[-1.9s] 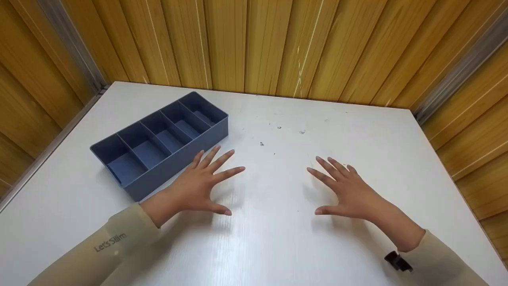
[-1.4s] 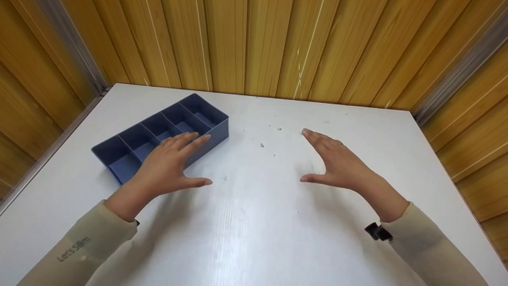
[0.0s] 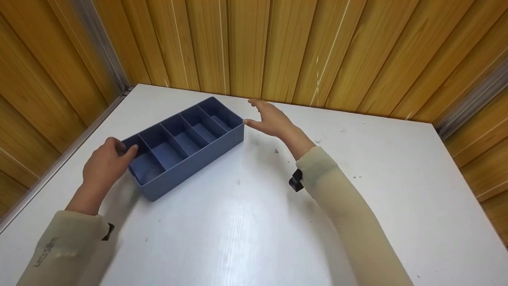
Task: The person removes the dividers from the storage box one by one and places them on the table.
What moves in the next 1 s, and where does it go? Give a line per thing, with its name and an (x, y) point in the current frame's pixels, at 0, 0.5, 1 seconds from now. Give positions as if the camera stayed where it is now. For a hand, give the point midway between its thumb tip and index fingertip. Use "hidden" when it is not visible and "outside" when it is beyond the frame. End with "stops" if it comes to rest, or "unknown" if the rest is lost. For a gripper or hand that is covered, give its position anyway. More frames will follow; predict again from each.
left hand: (133, 151) (127, 165) (133, 175)
right hand: (251, 113) (241, 114) (241, 119)

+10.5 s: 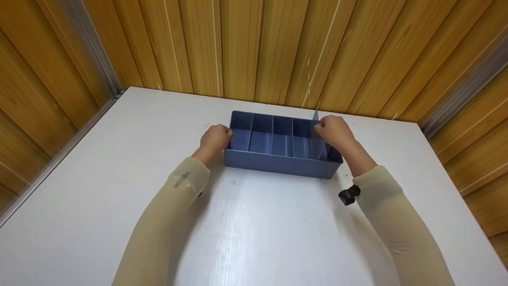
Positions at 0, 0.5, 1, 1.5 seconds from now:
right hand: (327, 133) (331, 128) stops

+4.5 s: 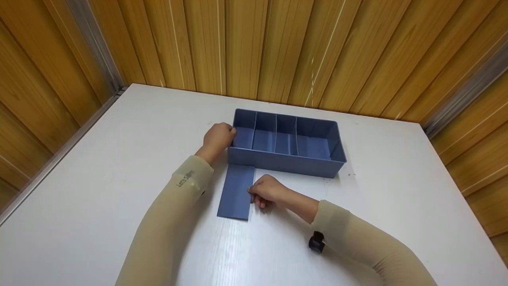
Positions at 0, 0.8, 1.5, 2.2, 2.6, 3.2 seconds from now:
right hand: (255, 200) (251, 199) (250, 198) (251, 199) (253, 193) (281, 155)

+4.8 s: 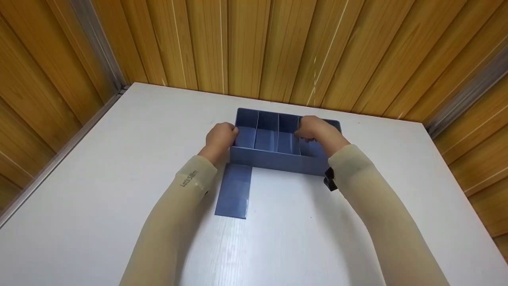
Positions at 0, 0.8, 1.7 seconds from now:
right hand: (303, 141) (303, 141) (306, 125)

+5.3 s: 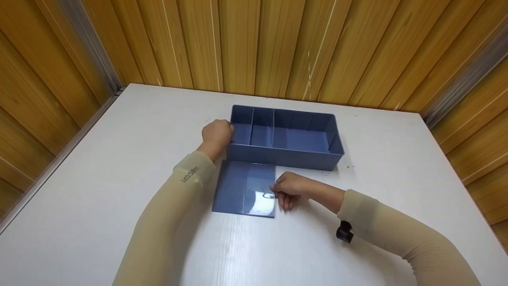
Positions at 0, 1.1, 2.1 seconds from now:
right hand: (279, 196) (279, 197) (286, 140)

